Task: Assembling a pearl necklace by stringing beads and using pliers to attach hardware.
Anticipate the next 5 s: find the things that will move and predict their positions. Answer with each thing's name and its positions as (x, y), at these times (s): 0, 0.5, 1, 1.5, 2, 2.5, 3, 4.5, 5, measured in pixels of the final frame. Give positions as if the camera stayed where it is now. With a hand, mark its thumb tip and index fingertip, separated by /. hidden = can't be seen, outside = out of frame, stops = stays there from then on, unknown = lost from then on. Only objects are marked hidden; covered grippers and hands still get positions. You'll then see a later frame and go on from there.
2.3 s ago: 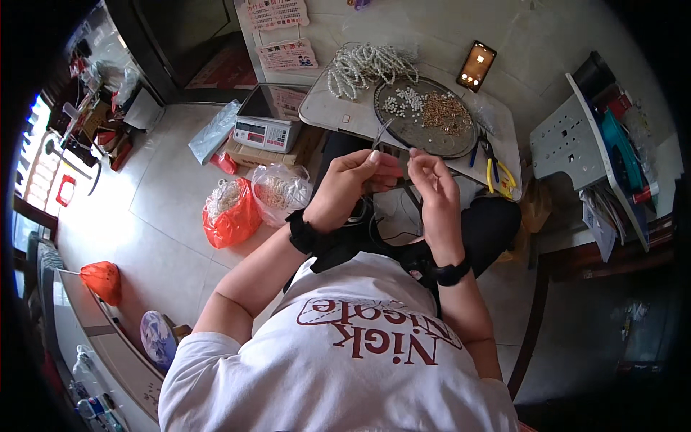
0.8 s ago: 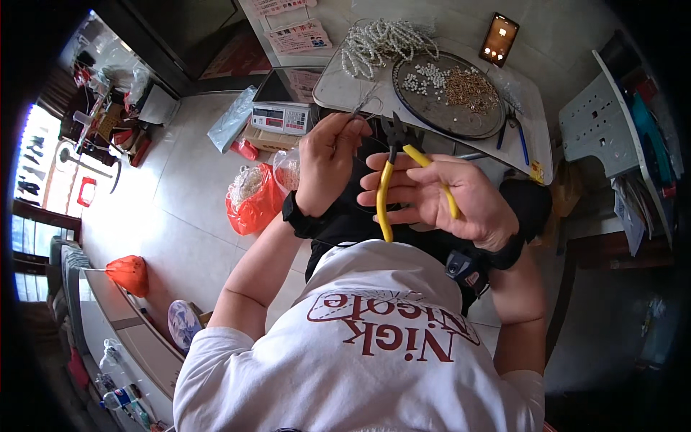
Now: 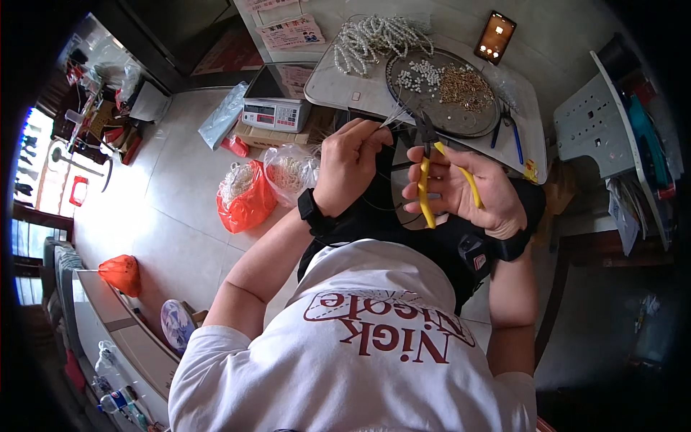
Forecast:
yellow-handled cutting pliers: (436, 156) (425, 161) (508, 118) (519, 143) stops
bundle of thin beading wires: (380, 127) (371, 124) (346, 121) (338, 126) (315, 134) (317, 134) (306, 140) (300, 173) (285, 165)
left hand: (378, 132)/(384, 137) (371, 129)/(375, 133) (349, 115)/(364, 127) (334, 112)/(354, 119) (314, 115)/(333, 120) (314, 116)/(335, 121) (305, 126)/(324, 131) (305, 167)/(327, 176) (291, 155)/(311, 163)
right hand: (451, 142)/(413, 157) (441, 150)/(398, 163) (499, 116)/(503, 118) (372, 168)/(381, 146) (414, 163)/(395, 177) (398, 181)/(396, 188) (409, 182)/(408, 186) (422, 215)/(413, 221) (455, 200)/(444, 206)

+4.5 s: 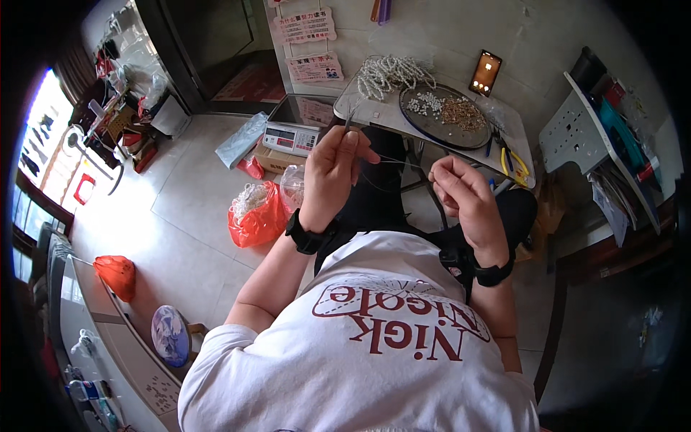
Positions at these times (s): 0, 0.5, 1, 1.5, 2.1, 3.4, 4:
bundle of thin beading wires: (349, 138) (332, 141) (279, 167) (260, 170) (370, 146) (296, 135) (285, 126)
left hand: (353, 134)/(366, 147) (337, 134)/(349, 146) (269, 142)/(272, 143) (262, 147)/(273, 154) (367, 129)/(386, 140) (289, 106)/(290, 109) (286, 111)/(287, 111)
right hand: (439, 171)/(432, 179) (461, 173)/(452, 180) (499, 191)/(491, 195) (574, 224)/(564, 221) (393, 188)/(403, 190) (458, 217)/(456, 221) (526, 230)/(526, 224)

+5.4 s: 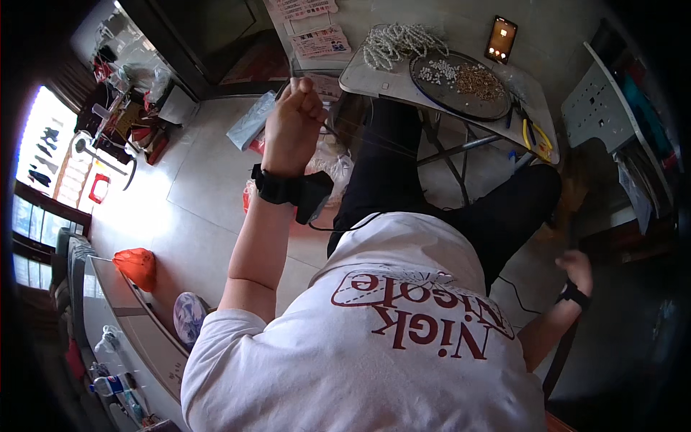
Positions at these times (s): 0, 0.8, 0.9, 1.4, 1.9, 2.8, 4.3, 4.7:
yellow-handled cutting pliers: (530, 127) (530, 127) (530, 127) (530, 127) (530, 127) (524, 123) (520, 117) (524, 128)
bundle of thin beading wires: (317, 117) (362, 130) (364, 138) (380, 172) (380, 118) (355, 110) (352, 117) (360, 124)
left hand: (303, 84)/(308, 85) (293, 62)/(296, 65) (282, 68)/(287, 73) (366, 155)/(356, 109) (383, 120)/(394, 138) (355, 104)/(366, 113) (346, 95)/(354, 95) (328, 76)/(330, 74)
right hand: (559, 262)/(563, 252) (443, 168)/(440, 192) (444, 176)/(440, 199) (407, 175)/(408, 186) (459, 157)/(461, 158) (518, 134)/(536, 118) (516, 114)/(533, 110) (374, 137)/(371, 146)

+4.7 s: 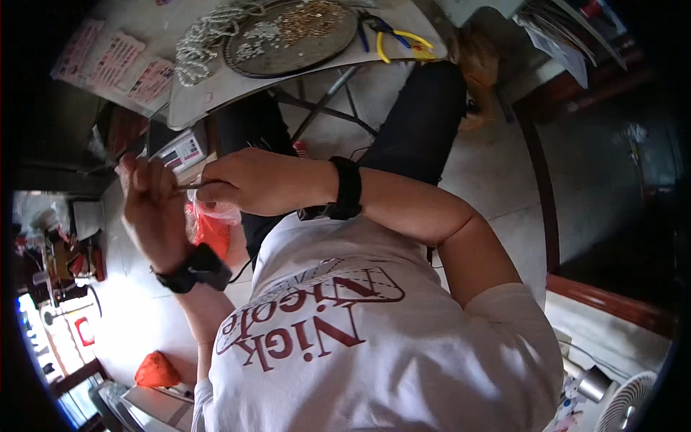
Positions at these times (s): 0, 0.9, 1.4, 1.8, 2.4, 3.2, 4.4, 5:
bundle of thin beading wires: (188, 187) (227, 174) (244, 170) (280, 185) (233, 166) (194, 140) (192, 168) (198, 177)
left hand: (132, 168)/(132, 166) (286, 187)/(295, 162) (234, 184)/(240, 192) (279, 193)/(276, 200) (217, 144)/(241, 135) (197, 148)/(212, 157) (178, 142)/(185, 142) (127, 165)/(129, 166)
right hand: (204, 195)/(214, 195) (277, 174)/(290, 182) (472, 169)/(475, 180) (339, 156)/(329, 129) (241, 126)/(232, 129) (395, 31)/(411, 23) (384, 38)/(401, 27) (262, 160)/(281, 181)

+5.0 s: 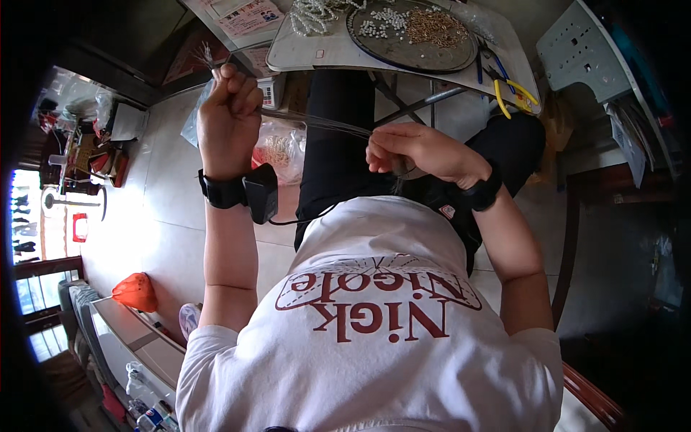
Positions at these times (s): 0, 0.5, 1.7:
bundle of thin beading wires: (302, 119) (300, 142) (380, 110)
left hand: (224, 73)/(228, 75) (211, 127)/(217, 127) (378, 105)/(399, 112)
right hand: (372, 133)/(379, 160) (373, 146)/(385, 166) (397, 90)/(390, 91)

